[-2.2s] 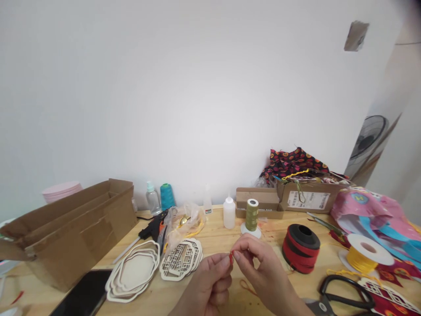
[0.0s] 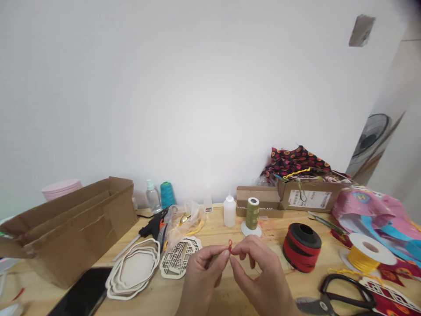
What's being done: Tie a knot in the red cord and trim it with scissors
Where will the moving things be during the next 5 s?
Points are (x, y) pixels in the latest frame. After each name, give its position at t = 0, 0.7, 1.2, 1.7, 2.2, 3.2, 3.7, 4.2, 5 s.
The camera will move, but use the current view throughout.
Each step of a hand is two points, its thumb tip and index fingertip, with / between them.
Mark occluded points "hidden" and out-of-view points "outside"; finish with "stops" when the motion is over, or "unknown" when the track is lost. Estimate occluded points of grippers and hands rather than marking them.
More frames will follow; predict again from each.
left hand: (230, 251)/(231, 252) (232, 251)/(232, 253) (229, 249)/(228, 259) (229, 249)/(221, 262) (228, 248)/(221, 260) (232, 250)/(231, 257) (229, 249)/(225, 262) (231, 250)/(230, 256) (229, 248)/(224, 261)

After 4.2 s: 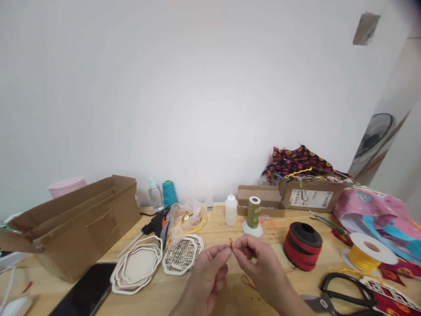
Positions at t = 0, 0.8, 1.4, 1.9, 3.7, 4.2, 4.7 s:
small red knotted cord: (231, 245) (230, 247) (232, 246) (234, 248) (229, 249) (228, 249) (220, 241)
large black-handled scissors: (335, 299) (335, 299) (335, 299) (335, 299) hidden hidden (255, 242)
left hand: (232, 247)/(231, 254) (231, 246)/(225, 258) (230, 248)/(232, 256) (234, 251)/(235, 259) (229, 248)/(222, 259) (225, 247)/(216, 262) (218, 239)/(209, 256)

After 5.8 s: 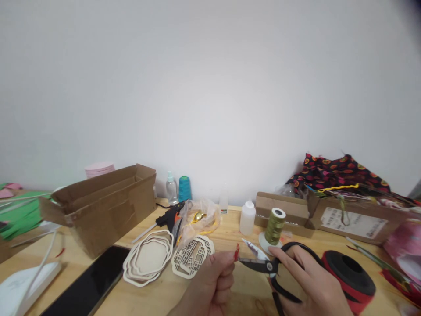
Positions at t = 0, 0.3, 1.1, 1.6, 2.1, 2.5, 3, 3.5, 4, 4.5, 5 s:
small red knotted cord: (237, 254) (236, 254) (238, 252) (241, 252) (241, 254) (236, 252) (233, 248) (234, 250) (235, 250) (233, 246) (243, 255)
large black-handled scissors: (278, 269) (277, 269) (277, 268) (278, 268) (279, 270) (282, 267) (278, 276) (276, 275) (275, 275) (277, 276) (263, 303)
left hand: (234, 251)/(221, 265) (233, 250)/(220, 264) (236, 250)/(229, 263) (240, 250)/(242, 256) (241, 252)/(242, 260) (234, 252)/(224, 264) (229, 250)/(221, 257) (228, 251)/(219, 262) (231, 252)/(221, 260) (230, 247)/(227, 254) (242, 254)/(239, 262)
right hand: (284, 277)/(269, 247) (283, 278)/(268, 248) (281, 278)/(269, 248) (288, 281)/(271, 248) (287, 282)/(270, 248) (289, 277)/(272, 246) (286, 284)/(269, 256) (284, 287)/(268, 257) (285, 287)/(267, 257) (289, 280)/(268, 260) (277, 294)/(263, 281)

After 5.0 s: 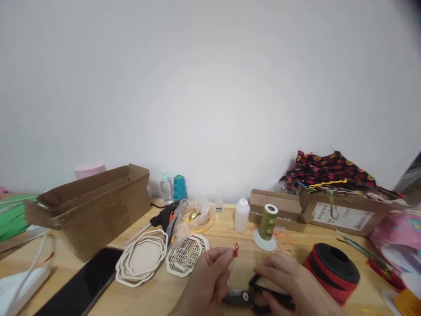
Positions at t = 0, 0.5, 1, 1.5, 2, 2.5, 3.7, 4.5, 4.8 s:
small red knotted cord: (236, 251) (249, 262) (250, 264) (250, 267) (251, 265) (247, 259) (250, 264) stops
large black-handled scissors: (254, 297) (257, 307) stops
left hand: (234, 251)/(232, 259) (247, 262)/(252, 271) (253, 263)/(255, 273) (253, 263)/(251, 260) (256, 266)/(254, 288) (249, 260)/(251, 280) (254, 265)/(259, 277) (254, 268)/(259, 278) (252, 267)/(256, 277)
right hand: (268, 287)/(254, 275) (255, 275)/(247, 266) (256, 268)/(253, 276) (256, 264)/(255, 281) (260, 268)/(262, 288) (259, 278)/(258, 279) (256, 275)/(250, 268) (258, 269)/(256, 281) (264, 270)/(262, 282)

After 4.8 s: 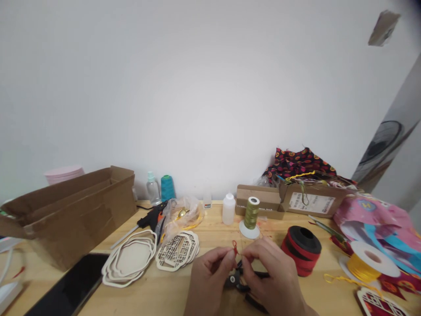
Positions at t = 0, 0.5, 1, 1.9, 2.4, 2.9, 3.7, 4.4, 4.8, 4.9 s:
right hand: (247, 253)/(244, 263) (242, 256)/(241, 261) (246, 253)/(243, 264) (242, 252)/(244, 263) (242, 250)/(245, 263) (243, 251)/(247, 266) (242, 258)/(238, 264) (242, 259)/(236, 256) (245, 256)/(244, 259) (243, 255)/(242, 259)

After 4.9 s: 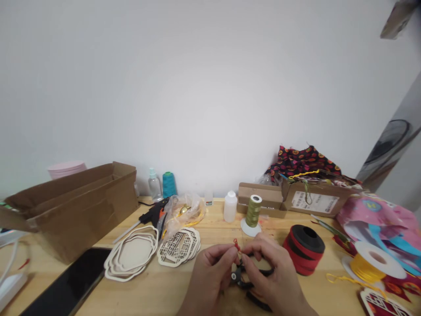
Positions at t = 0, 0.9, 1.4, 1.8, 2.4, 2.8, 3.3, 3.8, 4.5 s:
left hand: (238, 246)/(240, 260) (240, 248)/(238, 265) (240, 249)/(238, 263) (241, 249)/(239, 265) (241, 248)/(245, 256) (242, 251)/(246, 253) (239, 249)/(242, 258) (241, 249)/(242, 262) (247, 253)/(251, 268)
right hand: (245, 253)/(244, 256) (243, 246)/(245, 259) (239, 249)/(244, 261) (243, 250)/(243, 254) (243, 253)/(240, 255) (245, 251)/(244, 260) (247, 252)/(246, 253) (248, 251)/(248, 264) (249, 253)/(248, 265)

